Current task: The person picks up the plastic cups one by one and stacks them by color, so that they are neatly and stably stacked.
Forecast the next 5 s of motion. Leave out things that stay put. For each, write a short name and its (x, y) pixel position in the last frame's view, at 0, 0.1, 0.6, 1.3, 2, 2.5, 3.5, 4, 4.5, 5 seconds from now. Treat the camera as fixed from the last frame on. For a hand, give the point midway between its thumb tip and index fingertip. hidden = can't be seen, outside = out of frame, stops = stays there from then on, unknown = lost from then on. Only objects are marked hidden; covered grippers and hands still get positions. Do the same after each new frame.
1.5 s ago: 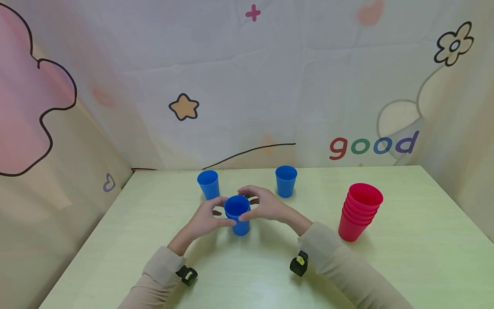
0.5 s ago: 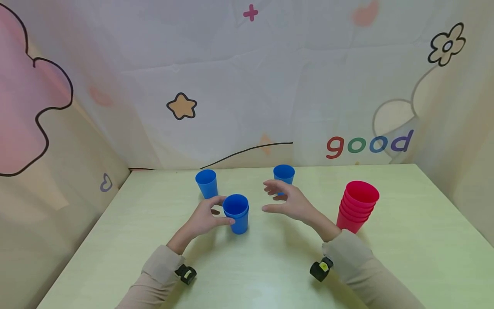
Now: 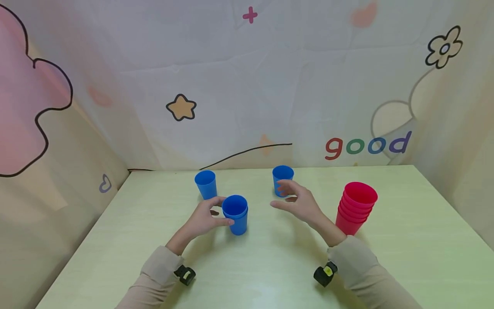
blue plastic cup: (283, 178) (283, 178) (283, 178) (283, 178) (283, 180) (283, 182) (285, 185) (285, 188) (283, 190) (275, 187)
right hand: (275, 189) (277, 188) (284, 178) (286, 173) unknown

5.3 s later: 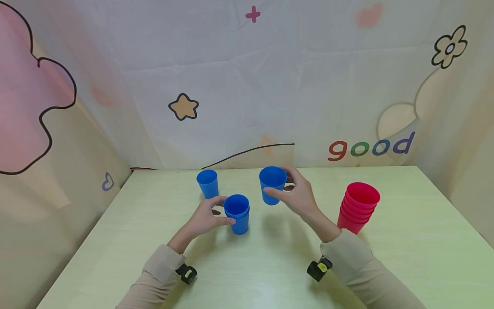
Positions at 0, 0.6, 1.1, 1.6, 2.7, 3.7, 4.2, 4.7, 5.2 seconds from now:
stack of blue plastic cups: (238, 215) (238, 215) (238, 215) (238, 215) (239, 221) (235, 221) (226, 224) (220, 227) (212, 230)
blue plastic cup: (272, 185) (263, 182) (253, 182) (246, 183) (235, 198) (231, 204) (222, 207) (216, 210) (208, 213)
left hand: (237, 206) (237, 206) (238, 206) (238, 206) (236, 208) (233, 207) (225, 209) (219, 212) (212, 215)
right hand: (273, 175) (264, 173) (255, 173) (248, 174) (238, 190) (249, 188) (247, 183) (237, 177) (230, 174)

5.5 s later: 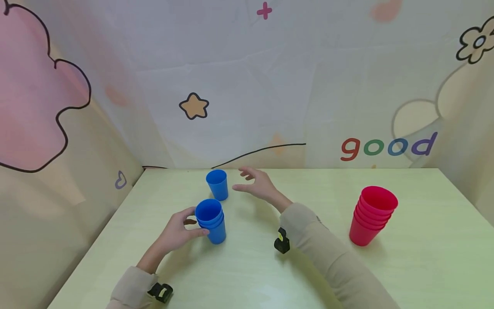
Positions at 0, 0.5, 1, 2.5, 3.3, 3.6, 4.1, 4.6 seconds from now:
stack of blue plastic cups: (214, 229) (202, 226) (198, 222) stops
blue plastic cup: (209, 213) (197, 209) (191, 206) stops
blue plastic cup: (218, 185) (218, 185) (218, 185) (220, 185) (225, 189) (228, 189) (234, 192) (237, 195)
left hand: (213, 215) (201, 211) (198, 208) stops
right hand: (239, 176) (235, 177) (230, 176) (223, 176) (227, 180) (230, 180) (235, 183) (238, 186)

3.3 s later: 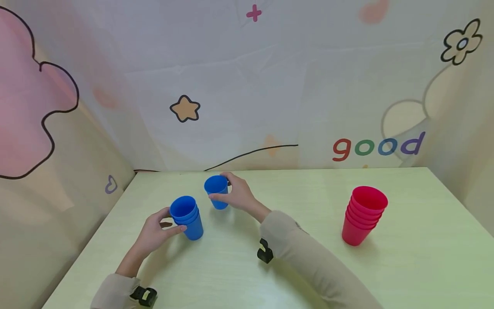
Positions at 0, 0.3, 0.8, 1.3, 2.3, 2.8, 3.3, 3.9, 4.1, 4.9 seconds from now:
blue plastic cup: (218, 191) (221, 192) (226, 195) (229, 198) (208, 187) (191, 182) (183, 184) (179, 192) (181, 194) hidden
right hand: (220, 182) (223, 182) (228, 185) (230, 188) (212, 177) (196, 173) (187, 174) (185, 181) (186, 185) unknown

